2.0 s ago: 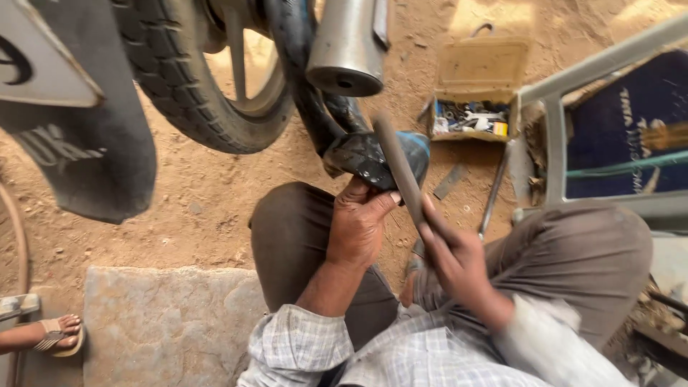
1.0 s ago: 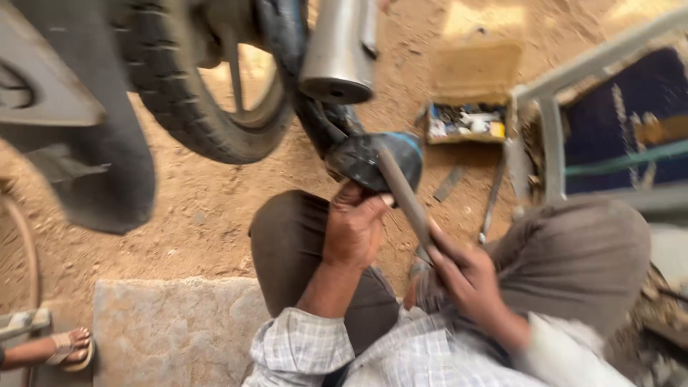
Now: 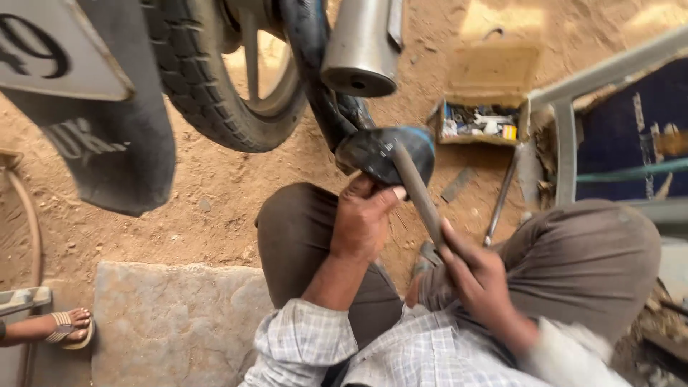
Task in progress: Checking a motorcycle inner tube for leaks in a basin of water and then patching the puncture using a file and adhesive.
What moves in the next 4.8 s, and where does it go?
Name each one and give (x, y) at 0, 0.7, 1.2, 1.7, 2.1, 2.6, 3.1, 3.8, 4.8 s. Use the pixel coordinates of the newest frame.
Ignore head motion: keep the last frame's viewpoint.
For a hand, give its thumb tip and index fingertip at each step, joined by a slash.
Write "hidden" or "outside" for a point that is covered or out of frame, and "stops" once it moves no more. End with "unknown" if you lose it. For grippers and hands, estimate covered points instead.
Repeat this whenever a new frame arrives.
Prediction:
metal hand file: (424, 204) (388, 114) (390, 125) (387, 145) (412, 205) (422, 214) (412, 211) (409, 120) (407, 160)
left hand: (397, 192)/(393, 170) (403, 196)/(401, 176) (401, 197)/(397, 172) (395, 195)/(394, 174) (390, 195)/(385, 171) (391, 195)/(387, 173) (386, 192)/(385, 169) (410, 195)/(411, 173) (401, 194)/(399, 170)
right hand: (441, 247)/(440, 216) (419, 189)/(420, 154) (420, 199)/(418, 165) (414, 206)/(411, 174) (431, 244)/(428, 214) (442, 248)/(441, 217) (433, 246)/(431, 216) (430, 185)/(431, 152) (429, 215)/(428, 184)

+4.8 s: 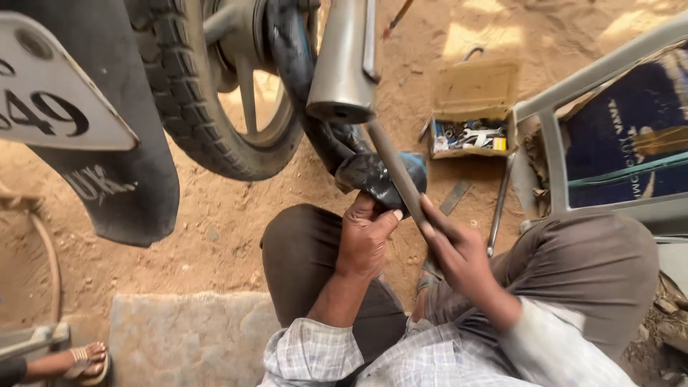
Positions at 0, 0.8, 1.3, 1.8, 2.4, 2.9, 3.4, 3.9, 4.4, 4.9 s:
metal hand file: (403, 181) (458, 123) (471, 107) (465, 125) (465, 151) (456, 146) (448, 140) (440, 168) (429, 198) (433, 221)
black rubber inner tube: (368, 172) (384, 180) (390, 173) (389, 191) (391, 211) (386, 203) (382, 194) (365, 185) (370, 176) (377, 173)
left hand: (398, 213)/(395, 191) (359, 242)/(353, 208) unknown
right hand: (427, 232)/(425, 202) (438, 157)/(434, 167) (446, 137)/(447, 154) (441, 159)/(440, 171) (441, 183)/(439, 198) (436, 178)/(435, 190) (431, 178)/(430, 190) (448, 213)/(443, 193) (453, 249)/(447, 218) (453, 272)/(450, 242)

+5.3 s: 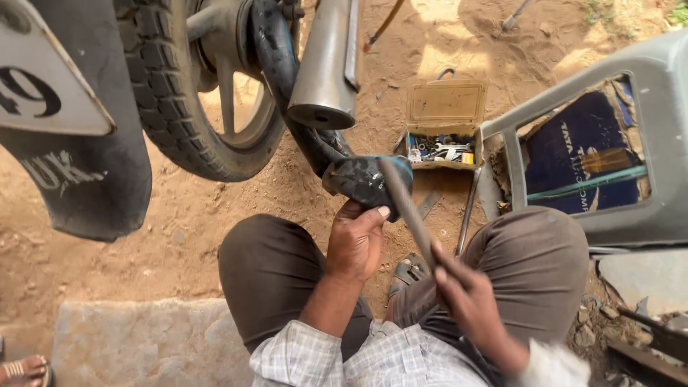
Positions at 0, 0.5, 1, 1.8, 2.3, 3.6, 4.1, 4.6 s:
metal hand file: (414, 220) (411, 214) (405, 201) (395, 174) (394, 179) (404, 198) (403, 185) (410, 177)
right hand: (438, 276)/(436, 246) (438, 266)/(435, 237) (430, 250)/(428, 220) (410, 226)/(412, 197) (410, 233)/(409, 203) (428, 247)/(427, 218) (423, 234)/(421, 207) (429, 229)/(428, 201)

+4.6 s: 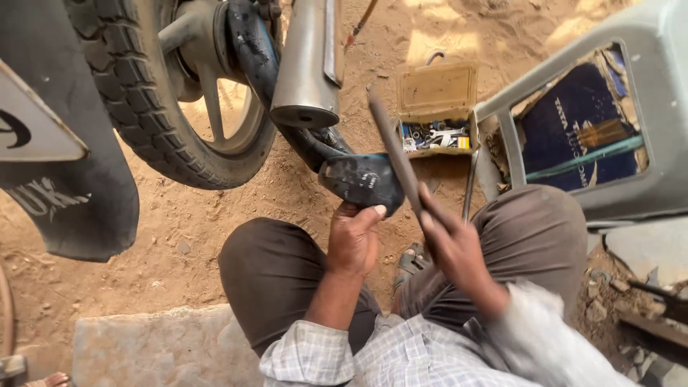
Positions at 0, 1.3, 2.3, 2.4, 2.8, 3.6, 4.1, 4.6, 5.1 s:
metal hand file: (402, 167) (405, 210) (404, 221) (380, 170) (409, 227) (382, 132) (379, 153) (431, 134) (287, 159)
black rubber inner tube: (353, 175) (353, 174) (345, 177) (343, 173) (343, 179) (350, 178) (345, 178) (330, 194) (350, 186)
left hand: (380, 210)/(377, 191) (381, 210)/(376, 194) (369, 209)/(364, 195) (376, 213)/(373, 201) (370, 212)/(367, 198) (380, 214)/(379, 200) (380, 211)/(381, 202) (357, 224)/(357, 218) (326, 234)/(333, 226)
right hand: (424, 219)/(423, 190) (425, 260)/(424, 232) (423, 260)/(419, 232) (401, 220)/(399, 191) (433, 278)/(430, 250) (401, 188)/(402, 158) (402, 205)/(400, 177) (385, 178)/(375, 169) (272, 197)/(262, 197)

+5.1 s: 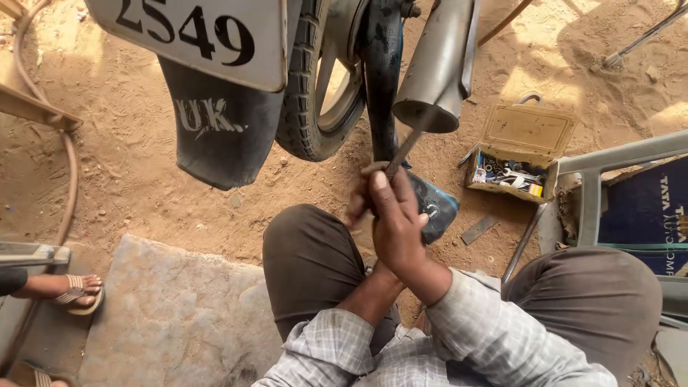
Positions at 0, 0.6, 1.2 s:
metal hand file: (406, 148) (481, 189) (465, 205)
left hand: (384, 232)/(391, 227) (403, 211)/(416, 213) (407, 196)/(417, 187)
right hand: (381, 178)/(366, 176) (488, 235)/(478, 244) (478, 254)/(463, 245)

